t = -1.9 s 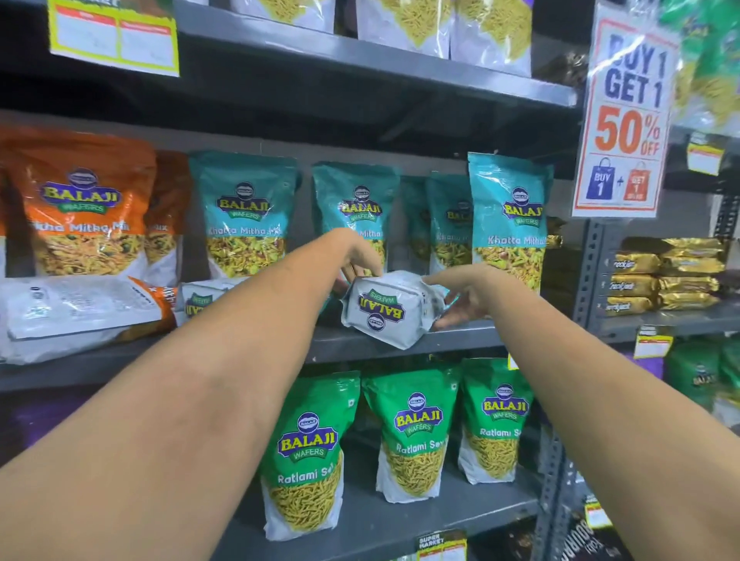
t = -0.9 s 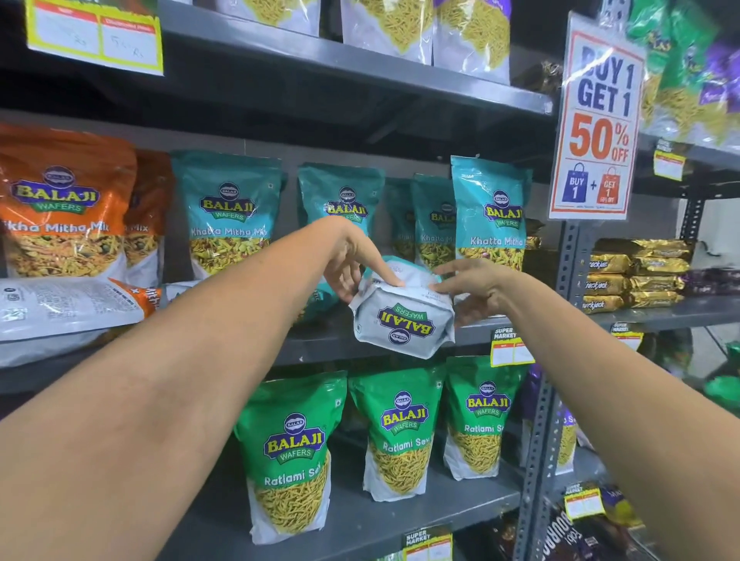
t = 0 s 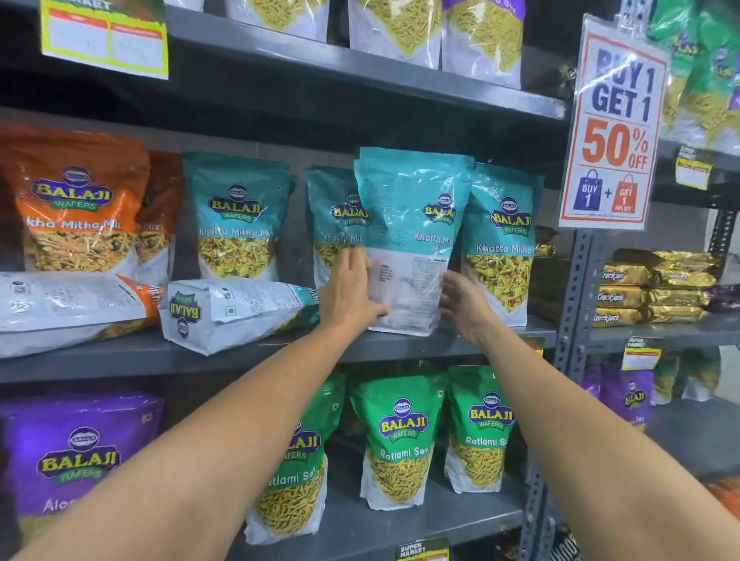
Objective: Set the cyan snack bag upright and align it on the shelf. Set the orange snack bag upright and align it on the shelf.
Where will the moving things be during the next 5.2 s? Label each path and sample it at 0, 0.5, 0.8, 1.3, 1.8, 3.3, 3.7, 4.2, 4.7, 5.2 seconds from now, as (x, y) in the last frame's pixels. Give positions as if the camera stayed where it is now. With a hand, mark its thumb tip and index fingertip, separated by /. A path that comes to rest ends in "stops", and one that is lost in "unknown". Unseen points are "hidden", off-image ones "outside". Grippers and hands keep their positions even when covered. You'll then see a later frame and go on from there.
cyan and white snack bag: (237, 312) (237, 312) (237, 312) (237, 312) (216, 313) (251, 235) stops
orange and white snack bag: (67, 312) (67, 312) (67, 312) (67, 312) (67, 312) (67, 312) (67, 312) (67, 312) outside outside
left hand: (388, 306)/(366, 269) (409, 255)/(373, 265) (379, 256)/(367, 256) (253, 262)/(243, 260) (259, 283)/(238, 286) (251, 237)/(245, 247) (239, 260)/(242, 249) (112, 231)/(82, 233) (62, 282)/(32, 296) outside
right hand: (438, 274)/(428, 276) (422, 286)/(430, 275) (428, 271)/(429, 276) (372, 268)/(385, 269) (279, 282)/(286, 298) (277, 286)/(299, 272) (272, 283)/(299, 262) (222, 242)/(268, 234) (59, 285)/(72, 307) (27, 265)/(81, 221)

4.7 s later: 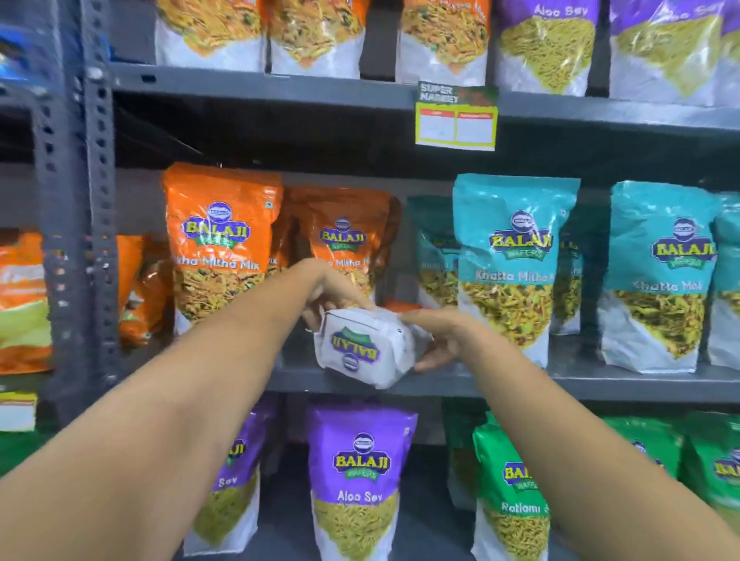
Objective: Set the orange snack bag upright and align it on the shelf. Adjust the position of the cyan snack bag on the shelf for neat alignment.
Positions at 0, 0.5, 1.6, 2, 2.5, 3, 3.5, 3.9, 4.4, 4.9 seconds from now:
cyan and white snack bag: (511, 271) (511, 271) (511, 271) (511, 271) (511, 271) (511, 271) (511, 271) (511, 271) (511, 271) (476, 267)
orange and white snack bag: (370, 341) (360, 263) (331, 266) (333, 270) (335, 268) (337, 266) (338, 264) (336, 264) (326, 263) (326, 263)
left hand: (382, 316)/(352, 325) (349, 301)/(342, 296) (317, 275)/(333, 285) (291, 267)/(295, 267) (275, 262)/(280, 268) (281, 215)/(280, 215) (284, 288)/(286, 289) (279, 283)/(272, 282) (446, 306)/(430, 305) (424, 289)/(428, 281)
right hand: (388, 319)/(396, 337) (377, 304)/(398, 267) (355, 313)/(382, 286) (382, 264)/(381, 266) (388, 260)/(386, 265) (398, 216)/(394, 221) (380, 301)/(377, 303) (386, 297)/(384, 304) (547, 295)/(566, 292) (518, 286)/(509, 292)

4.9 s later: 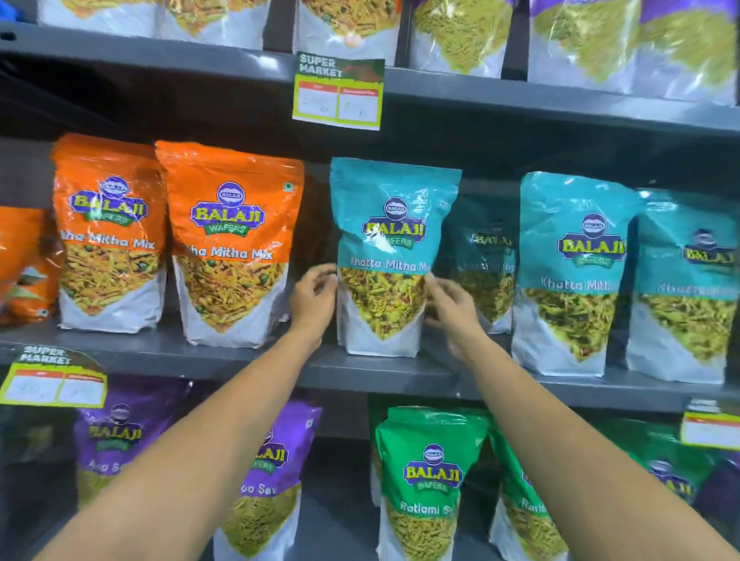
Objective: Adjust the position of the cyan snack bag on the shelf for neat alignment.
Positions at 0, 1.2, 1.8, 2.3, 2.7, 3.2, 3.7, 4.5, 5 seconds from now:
cyan and white snack bag: (571, 275) (571, 275) (571, 275) (571, 275) (542, 270) (518, 268) (524, 270) stops
left hand: (333, 278)/(339, 270) (325, 293)/(331, 296) (335, 276)/(342, 288) (474, 297)/(469, 307) (510, 294)/(497, 299) (480, 272)/(478, 272) (477, 291)/(482, 293) (476, 323)/(481, 317) (473, 316)/(479, 314)
right hand: (425, 278)/(421, 285) (427, 290)/(427, 296) (426, 286)/(413, 300) (608, 305)/(615, 309) (583, 308)/(569, 314) (568, 277)/(556, 282) (579, 250)/(574, 253) (581, 261)/(580, 265) (580, 267)/(574, 278)

